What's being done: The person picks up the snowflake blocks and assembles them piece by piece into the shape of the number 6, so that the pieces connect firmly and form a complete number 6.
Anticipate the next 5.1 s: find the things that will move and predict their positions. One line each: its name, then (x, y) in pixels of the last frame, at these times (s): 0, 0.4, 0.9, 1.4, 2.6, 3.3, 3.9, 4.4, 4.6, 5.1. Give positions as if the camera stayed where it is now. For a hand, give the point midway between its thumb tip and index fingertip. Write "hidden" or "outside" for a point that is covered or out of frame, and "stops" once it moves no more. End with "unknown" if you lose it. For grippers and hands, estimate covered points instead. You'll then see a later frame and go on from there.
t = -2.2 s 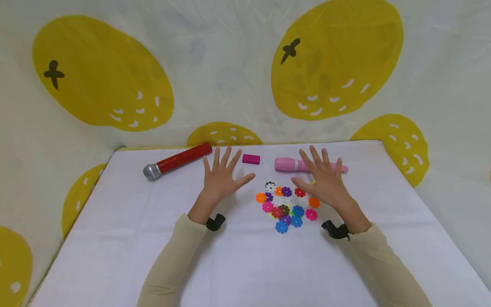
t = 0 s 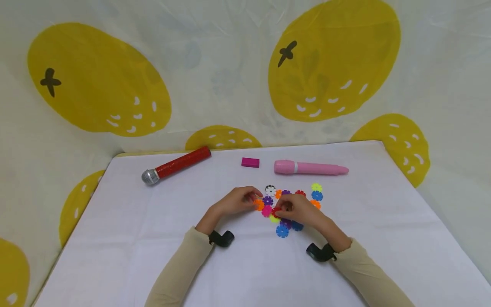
red snowflake block: (276, 211) (275, 207) (271, 201) (268, 202) (264, 205) (260, 203) stops
pink snowflake block: (267, 211) (267, 211) (267, 211) (267, 211) (267, 211) (267, 211) (269, 207) (276, 197) stops
right hand: (281, 214) (280, 210) (279, 203) (275, 204) (274, 206) (271, 215) (275, 204) (281, 191) (280, 192) (278, 194)

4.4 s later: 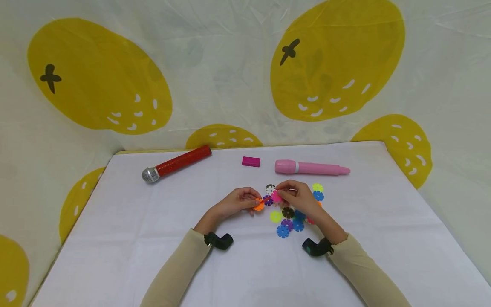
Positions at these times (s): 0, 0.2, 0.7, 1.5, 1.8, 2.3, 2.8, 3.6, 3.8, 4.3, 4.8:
orange snowflake block: (259, 206) (259, 206) (259, 207) (258, 208) (257, 206) (251, 212) (249, 211) (257, 215) stops
red snowflake block: (260, 200) (260, 201) (259, 202) hidden hidden hidden hidden (257, 207) stops
pink snowflake block: (277, 197) (276, 197) (274, 199) (272, 199) (269, 198) (261, 199) (259, 197) (259, 197) stops
yellow snowflake block: (276, 217) (276, 217) (276, 217) (276, 217) (276, 217) (276, 217) (276, 217) (276, 217) (275, 214) (274, 201) (270, 197)
right hand: (282, 191) (281, 191) (279, 193) (277, 194) (276, 193) (268, 196) (275, 204) (280, 216) (280, 213) (278, 202) (276, 199)

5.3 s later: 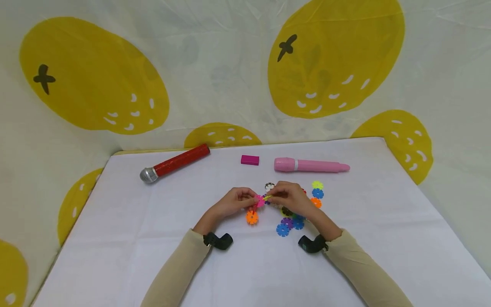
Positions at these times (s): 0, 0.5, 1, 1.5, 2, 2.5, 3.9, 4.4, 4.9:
orange snowflake block: (252, 218) (252, 220) (254, 221) (259, 219) (260, 219) (259, 221) (255, 222) (255, 222) (256, 229)
pink snowflake block: (259, 201) (259, 204) (260, 204) (260, 203) (260, 203) (259, 204) (259, 206) (259, 206) (255, 211)
white snowflake block: hidden hidden hidden hidden (279, 205) (278, 201) (271, 195) (270, 196) (264, 198)

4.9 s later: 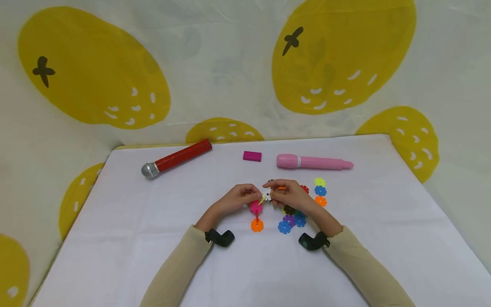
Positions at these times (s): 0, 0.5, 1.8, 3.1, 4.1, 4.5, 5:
orange snowflake block: (257, 226) (261, 230) (262, 230) (263, 231) (267, 235) (271, 232) (271, 231)
red snowflake block: (257, 217) (258, 223) (259, 223) (260, 224) (263, 227) stops
pink snowflake block: (256, 208) (255, 212) (256, 213) (256, 214) (257, 219) stops
right hand: (272, 191) (269, 194) (276, 195) (276, 196) (273, 199) (277, 197) (287, 205)

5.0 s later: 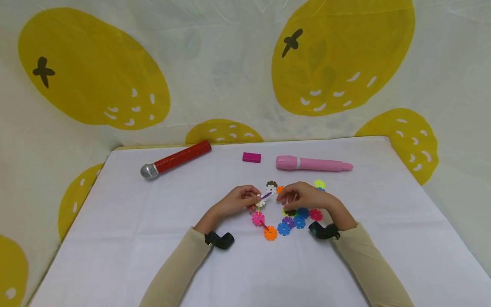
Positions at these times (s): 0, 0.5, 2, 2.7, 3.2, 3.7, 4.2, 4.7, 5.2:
orange snowflake block: (270, 233) (270, 233) (270, 234) (269, 236) (269, 235) (270, 237) (272, 239) stops
red snowflake block: (265, 227) (265, 226) (265, 228) (264, 229) (264, 228) (263, 230) (264, 234) stops
pink snowflake block: (258, 219) (258, 219) (258, 219) (257, 221) (257, 220) (256, 223) (256, 227) stops
yellow snowflake block: (259, 210) (259, 209) (258, 211) (257, 213) (258, 211) (256, 214) (255, 217) (255, 222) (254, 221)
white snowflake block: (261, 201) (261, 201) (261, 202) (260, 204) (261, 203) (258, 205) (255, 208) (254, 212) (253, 212)
purple snowflake block: (266, 195) (266, 196) (266, 196) (266, 199) (266, 199) (263, 199) (261, 201) (260, 205) (259, 205)
brown snowflake block: (290, 211) (288, 206) (274, 192) (272, 194) (272, 193) (269, 194) (266, 196) stops
right hand: (286, 206) (290, 209) (281, 189) (277, 192) (278, 190) (276, 190) (274, 193) (276, 199) (290, 212)

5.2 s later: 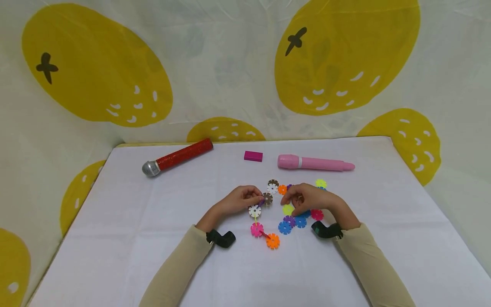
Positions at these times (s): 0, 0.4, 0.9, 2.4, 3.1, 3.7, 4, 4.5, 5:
yellow snowflake block: (288, 210) (286, 206) (280, 201) (270, 198) stops
right hand: (292, 211) (290, 208) (285, 201) (278, 199) (277, 190) (278, 192) (280, 191) stops

